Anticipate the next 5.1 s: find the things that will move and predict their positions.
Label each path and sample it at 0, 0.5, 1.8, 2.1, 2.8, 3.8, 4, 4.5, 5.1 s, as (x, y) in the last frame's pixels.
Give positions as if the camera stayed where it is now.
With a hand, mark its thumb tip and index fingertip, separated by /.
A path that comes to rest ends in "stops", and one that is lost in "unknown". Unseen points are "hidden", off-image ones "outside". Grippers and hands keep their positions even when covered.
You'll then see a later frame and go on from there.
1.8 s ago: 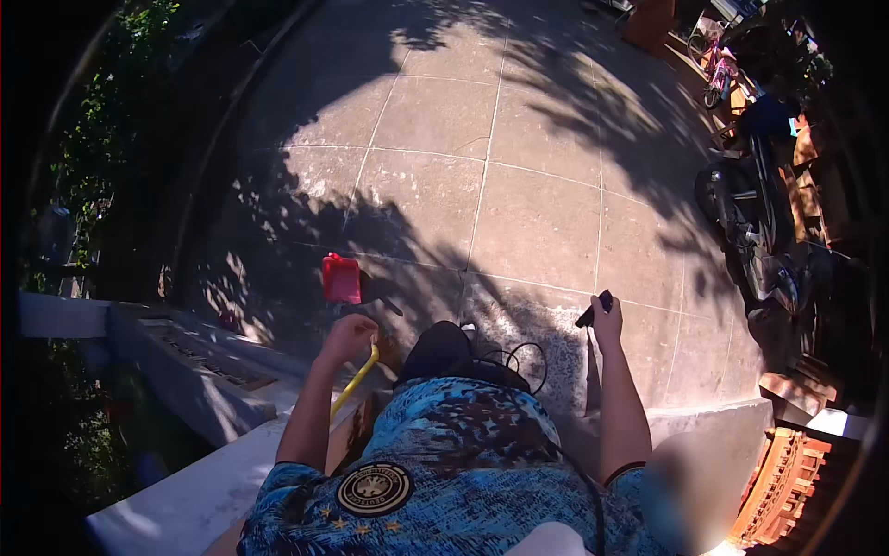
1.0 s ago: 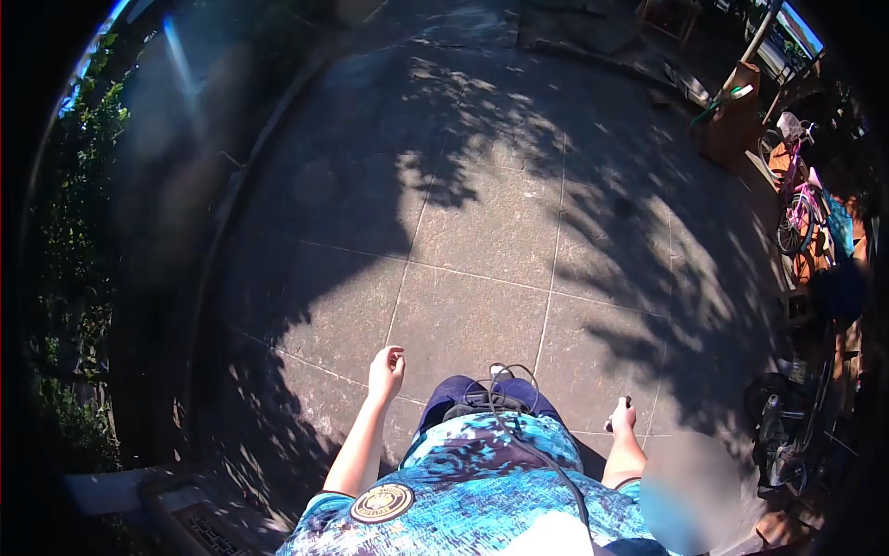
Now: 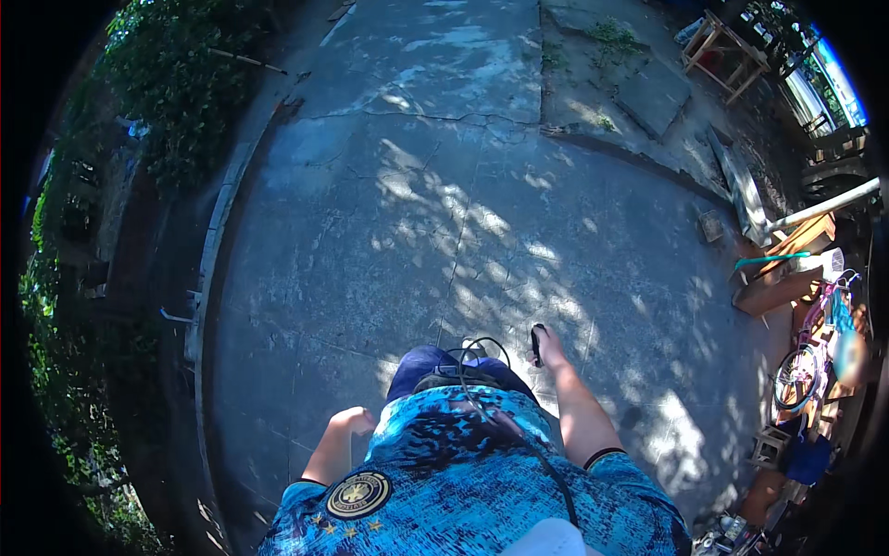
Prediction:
black phone: (536, 345) (537, 173) hidden outside outside outside outside (699, 5) (703, 8)
left hand: (369, 420)/(367, 422) (361, 162)/(363, 168) outside outside outside outside outside outside (718, 4)/(722, 6)
right hand: (531, 327)/(529, 328) (527, 165)/(534, 177) (589, 40)/(583, 46) outside outside outside outside (702, 6)/(701, 8) (706, 10)/(705, 11)

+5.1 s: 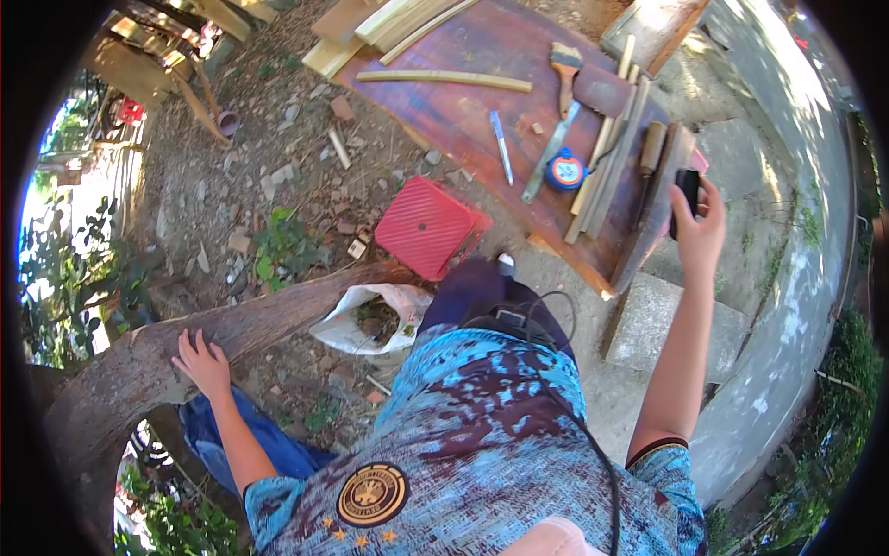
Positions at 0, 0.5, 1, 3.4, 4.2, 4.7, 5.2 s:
black phone: (685, 203) (712, 280) (726, 241) hidden hidden hidden hidden
left hand: (206, 348)/(196, 332) (214, 351)/(194, 332) (234, 269)/(209, 268) (388, 171)/(395, 165) (384, 173)/(387, 160) (252, 212)/(264, 205) (301, 183)/(318, 183)
right hand: (673, 191)/(697, 181) (714, 266)/(728, 262) (728, 232)/(743, 222) (585, 279)/(610, 230) (300, 230)/(304, 209) (291, 287)/(307, 271) (336, 252)/(350, 235)

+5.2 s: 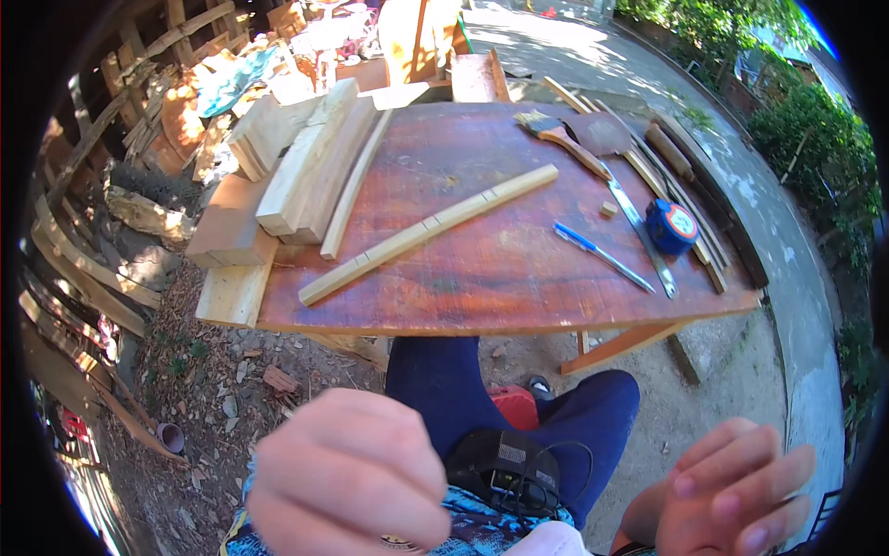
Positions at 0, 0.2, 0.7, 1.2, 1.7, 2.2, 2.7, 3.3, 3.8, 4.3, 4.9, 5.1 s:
thin wooden stick with pen marks: (431, 227) (431, 227) (431, 227) (431, 227) (431, 227) (431, 227) (419, 225) (451, 198) (454, 219) (470, 212) (462, 218) (457, 220)
hacksaw blade: (640, 231) (640, 231) (640, 231) (640, 231) (640, 231) (640, 231) (640, 231) (640, 231) (625, 215) (637, 219) (657, 233) (663, 245)
left hand: outside (435, 515)/(493, 479) (512, 416)/(517, 408) (539, 477)/(542, 460) outside/(505, 548) (371, 357)/(385, 345) (336, 277)/(321, 267) (380, 253)/(367, 244) (394, 269)/(382, 260) (400, 265)/(387, 257) (394, 268)/(382, 256) (392, 271)/(380, 259)
right hand: outside/(731, 543) (559, 386)/(567, 347) (527, 319)/(521, 304) (520, 309)/(520, 295) (518, 286)/(519, 288) (528, 287)/(527, 292) (518, 279)/(521, 282) outside (654, 264)/(666, 256) (670, 282)/(674, 269) (683, 293)/(696, 256) (703, 300)/(722, 267)

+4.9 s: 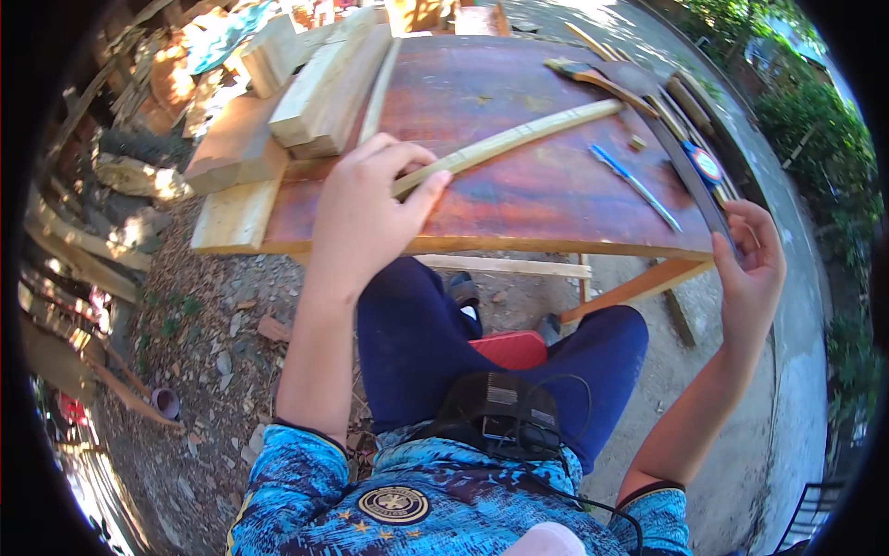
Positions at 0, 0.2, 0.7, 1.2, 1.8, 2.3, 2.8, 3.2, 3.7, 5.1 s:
thin wooden stick with pen marks: (508, 139) (504, 141) (506, 146) (491, 157) (491, 160) (496, 155) (506, 149) (502, 153) (498, 150) (508, 145)
hacksaw blade: (694, 178) (705, 185) (711, 184) (518, 176) (501, 166) (504, 158) (469, 169) (469, 180) (480, 185) (508, 202)
left hand: (440, 178)/(427, 166) (438, 181)/(424, 170) (446, 188)/(435, 168) (434, 195)/(433, 173) (429, 207)/(420, 177) (432, 196)/(432, 170) (446, 187)/(432, 169) (440, 191)/(431, 174) (438, 186)/(426, 172) (446, 185)/(436, 183)
right hand: (716, 237)/(729, 204) (738, 240)/(757, 212) (774, 320)/(781, 333) (582, 265)/(601, 173) (562, 224)/(528, 170) (549, 197)/(532, 166) (520, 224)/(491, 177) (522, 241)/(493, 199) (532, 243)/(502, 202) (578, 303)/(562, 242)

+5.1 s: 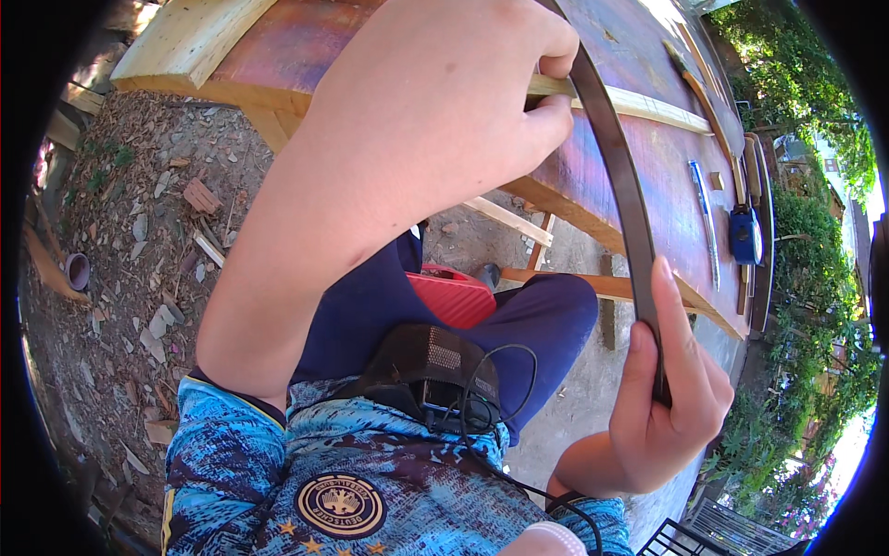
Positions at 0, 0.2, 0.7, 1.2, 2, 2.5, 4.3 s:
thin wooden stick with pen marks: (625, 101) (623, 102) (620, 102) (619, 100) (637, 124) (643, 128) (644, 133)
hacksaw blade: (622, 174) (627, 193) (614, 156) (602, 130) (643, 220) (630, 183) (624, 190)
left hand: (567, 107)/(545, 93) (569, 108)/(546, 97) (562, 108)/(536, 99) (567, 101)/(548, 90) (589, 121)/(576, 111) (590, 129)/(580, 118) (604, 143)/(586, 124)
right hand: (630, 327)/(659, 259) (630, 354)/(665, 294) (644, 274)/(647, 201) (630, 239)/(628, 166) (654, 387)/(675, 325) (646, 300)/(661, 232) (630, 307)/(643, 233)

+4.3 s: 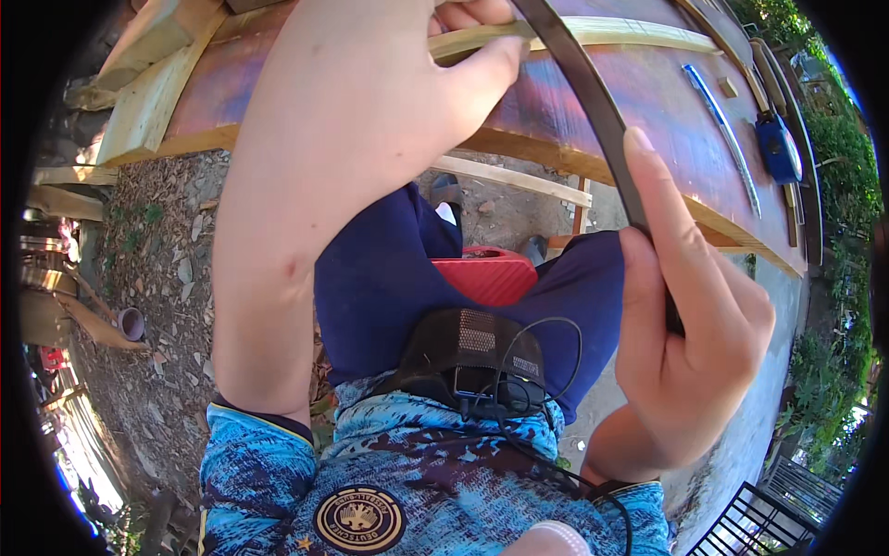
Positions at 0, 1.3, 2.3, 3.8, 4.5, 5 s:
thin wooden stick with pen marks: (581, 31) (595, 30) (602, 24) (579, 37) stops
hacksaw blade: (600, 111) (608, 110) (648, 137) (571, 108) (548, 66) (546, 75)
left hand: (534, 58)/(509, 45) (532, 58)/(504, 55) (537, 56)/(508, 55) (470, 86)/(463, 61) (463, 82)/(459, 42) (464, 78)/(464, 34)
right hand: (648, 253)/(637, 157) (654, 290)/(656, 193) (678, 334)/(700, 257) (633, 288)/(639, 192) (606, 229)/(602, 119) (602, 267)/(606, 108)

